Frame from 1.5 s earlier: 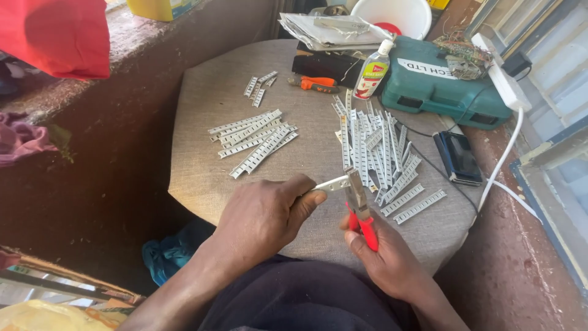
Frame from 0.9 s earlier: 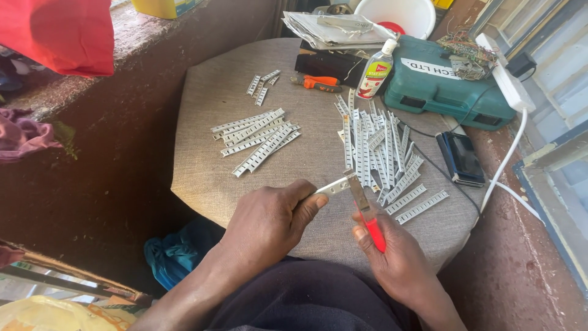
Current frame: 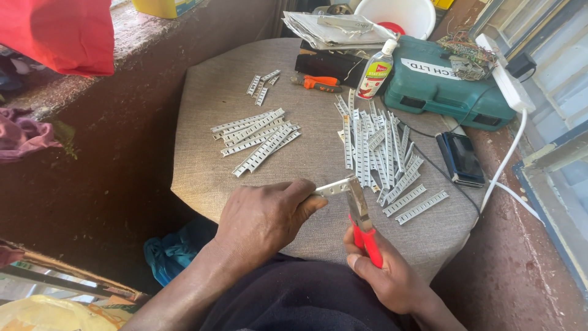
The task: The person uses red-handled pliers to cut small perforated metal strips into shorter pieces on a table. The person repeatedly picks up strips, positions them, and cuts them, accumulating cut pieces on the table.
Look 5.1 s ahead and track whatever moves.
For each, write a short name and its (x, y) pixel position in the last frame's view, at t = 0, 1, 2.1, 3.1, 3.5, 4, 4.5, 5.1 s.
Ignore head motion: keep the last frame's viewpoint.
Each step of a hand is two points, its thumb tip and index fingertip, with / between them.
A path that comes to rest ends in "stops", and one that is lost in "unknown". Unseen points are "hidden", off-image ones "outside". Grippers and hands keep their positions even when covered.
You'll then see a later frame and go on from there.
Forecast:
red-handled pliers: (362, 221) (383, 208) (363, 202) (385, 234) (371, 234) (349, 215) (335, 221) (354, 212)
perforated metal strip: (320, 191) (326, 188) (301, 172) (315, 189) (306, 184) (292, 163) (288, 171) (307, 149)
left hand: (324, 204)/(299, 204) (316, 199)/(296, 218) (325, 179)/(329, 141) (305, 176)/(319, 166) (296, 182)/(318, 145) (241, 115)/(273, 141) (219, 106)/(268, 143) (249, 115)/(294, 118)
right hand: (347, 255)/(355, 259) (374, 230)/(376, 219) (346, 231)/(341, 219) (385, 260)/(381, 226) (373, 255)/(375, 237) (352, 239)/(367, 208) (336, 241)/(349, 219) (354, 231)/(369, 210)

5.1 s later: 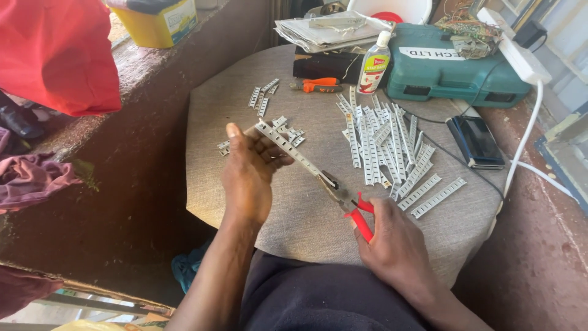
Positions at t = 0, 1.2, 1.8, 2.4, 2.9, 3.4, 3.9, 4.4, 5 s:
red-handled pliers: (352, 208) (333, 215) (343, 205) (337, 213) (334, 212) (348, 213) (351, 212) (368, 207) (370, 219)
perforated metal strip: (292, 152) (281, 180) (282, 161) (288, 183) (284, 181) (294, 173) (293, 177) (307, 175) (307, 200)
left hand: (225, 128)/(273, 124) (214, 126)/(241, 153) (219, 130)/(265, 126) (220, 129)/(246, 160) (220, 127)/(246, 153) (257, 140)/(281, 133) (251, 146)/(273, 150) (318, 192)/(305, 150) (312, 206)/(296, 196)
right hand: (353, 227)/(367, 204) (342, 239)/(346, 216) (351, 225)/(358, 199) (350, 229)/(356, 214) (355, 234)/(352, 212) (358, 238)/(359, 209) (367, 223)/(366, 200) (381, 216)/(383, 199) (387, 226)/(383, 209)

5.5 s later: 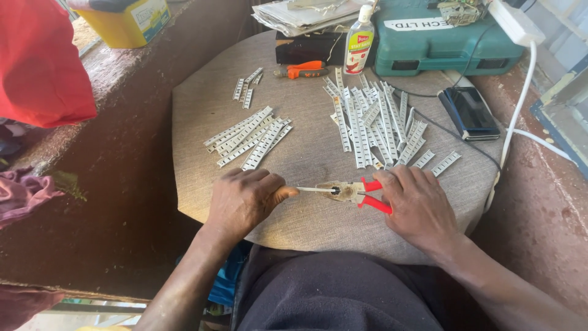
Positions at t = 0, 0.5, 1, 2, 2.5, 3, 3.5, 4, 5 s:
red-handled pliers: (362, 193) (361, 191) (377, 183) (369, 197) (364, 222) (357, 222) (330, 212) (321, 214) (311, 216)
perforated metal strip: (296, 188) (279, 197) (279, 204) (250, 189) (260, 195) (264, 178) (253, 163) (230, 164) (218, 166)
left hand: (297, 194)/(278, 192) (289, 201)/(276, 198) (288, 209)/(281, 198) (265, 173)/(269, 172) (268, 175)/(278, 177) (267, 160)/(276, 157) (287, 141)/(260, 148) (278, 128)/(254, 142) (275, 132)/(253, 143)
right hand: (388, 193)/(378, 178) (387, 186)/(382, 167) (396, 169)/(403, 138) (391, 251)/(372, 243) (400, 271)/(374, 263) (385, 267)/(374, 264) (348, 254)/(335, 240) (334, 255)/(321, 241) (324, 256)/(319, 233)

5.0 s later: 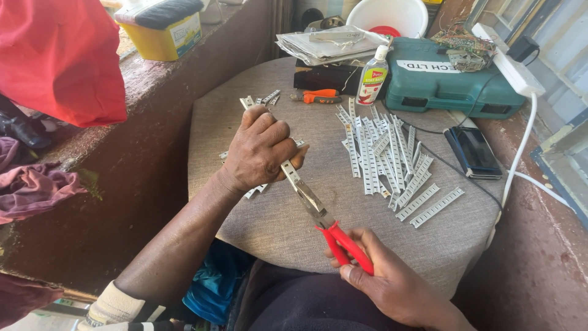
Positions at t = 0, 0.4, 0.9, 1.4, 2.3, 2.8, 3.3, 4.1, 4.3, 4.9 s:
red-handled pliers: (329, 228) (327, 223) (327, 227) (327, 229) (388, 216) (449, 206) (482, 228) (459, 217) (455, 215) (444, 208)
perforated metal strip: (283, 163) (286, 159) (279, 149) (278, 161) (293, 176) (284, 164) stops
perforated metal strip: hidden hidden hidden hidden hidden hidden hidden (345, 194) (338, 194) (332, 189)
left hand: (306, 144)/(284, 153) (312, 143)/(288, 149) (315, 149)/(292, 163) (312, 156)/(288, 169) (282, 184)/(268, 162) (288, 166)/(286, 166) (378, 184)/(375, 196) (326, 198)/(320, 201) (321, 194)/(313, 195) (319, 196)/(316, 194)
right hand: (340, 268)/(334, 246) (333, 256)/(316, 239) (333, 263)/(316, 251) (331, 262)/(328, 265) (381, 242)/(387, 202) (423, 232)/(430, 203) (449, 239)/(465, 217) (430, 237)/(441, 211) (422, 237)/(431, 210) (414, 235)/(426, 206)

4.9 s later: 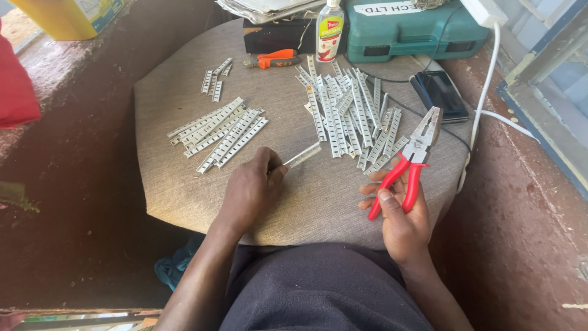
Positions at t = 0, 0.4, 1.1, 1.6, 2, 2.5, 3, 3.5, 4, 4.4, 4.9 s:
red-handled pliers: (411, 162) (408, 158) (409, 159) (402, 160) (384, 176) (367, 186) (349, 189) (348, 191) (342, 190) (335, 197) (339, 199)
perforated metal strip: (296, 160) (286, 165) (272, 162) (289, 167) (294, 174) (270, 180) (266, 188) (266, 190) (277, 191) (273, 199) (277, 196)
left hand: (283, 169)/(281, 167) (275, 173)/(289, 160) (263, 175)/(284, 161) (283, 178)/(288, 178) (288, 186)/(287, 191) (264, 186)/(266, 178) (258, 193)/(261, 185) (261, 192)/(257, 189) (287, 194)/(272, 193) (282, 205)/(266, 203) (287, 203)/(268, 203)
right hand: (383, 194)/(393, 162) (381, 193)/(392, 159) (382, 193)/(393, 159) (380, 193)/(386, 161) (370, 199)/(387, 183) (381, 204)/(364, 190) (384, 205)/(353, 189) (385, 202)/(359, 191) (357, 195)/(360, 169) (345, 207)/(355, 179) (348, 214)/(360, 189)

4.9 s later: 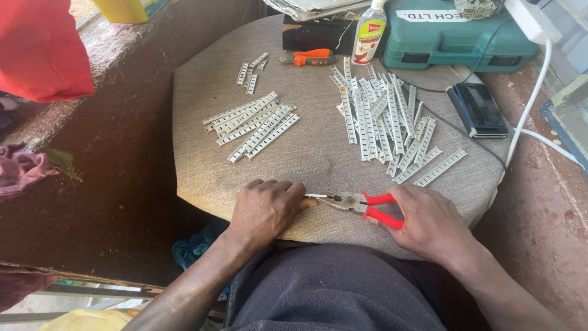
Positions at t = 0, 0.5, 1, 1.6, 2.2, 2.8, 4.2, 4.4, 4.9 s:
red-handled pliers: (366, 205) (372, 211) (397, 217) (403, 223) (391, 216) (391, 207) (373, 201) (363, 202) (352, 202)
perforated metal strip: (306, 195) (268, 146) hidden hidden hidden hidden hidden hidden hidden
perforated metal strip with a stained end: hidden hidden hidden (330, 128) (317, 143) (306, 156) (292, 157) (283, 159) (261, 149)
left hand: (315, 203)/(295, 200) (269, 157)/(262, 153) (318, 140)/(319, 129) (337, 162)/(342, 151) (316, 149)/(308, 146) (304, 161)/(310, 140) (294, 163)/(287, 154) (254, 137)/(278, 139) (205, 114)/(245, 136)
right hand: (374, 221)/(388, 198) (389, 212)/(377, 185) (398, 212)/(400, 189) (406, 209)/(407, 190) (395, 205)/(403, 189) (392, 203)/(413, 214) (380, 220)/(390, 208) (369, 220)/(386, 216) (354, 221)/(365, 204)

